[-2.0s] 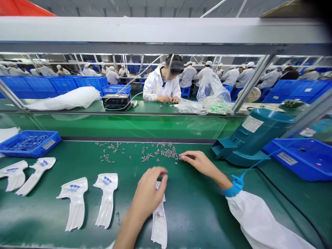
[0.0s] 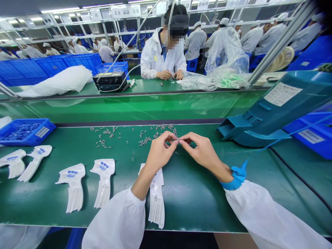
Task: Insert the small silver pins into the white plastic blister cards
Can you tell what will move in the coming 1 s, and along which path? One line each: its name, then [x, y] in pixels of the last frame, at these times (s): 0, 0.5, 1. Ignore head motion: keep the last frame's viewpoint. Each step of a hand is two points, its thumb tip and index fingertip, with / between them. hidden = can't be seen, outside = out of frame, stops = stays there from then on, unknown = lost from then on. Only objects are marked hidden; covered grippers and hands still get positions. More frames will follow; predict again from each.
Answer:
small silver pin: [178, 140] [232, 109] hidden
left hand: [177, 141]/[178, 141] [177, 141]/[179, 138] [148, 173]/[153, 168]
right hand: [181, 141]/[179, 143] [238, 111]/[233, 114] [237, 125]/[229, 122]

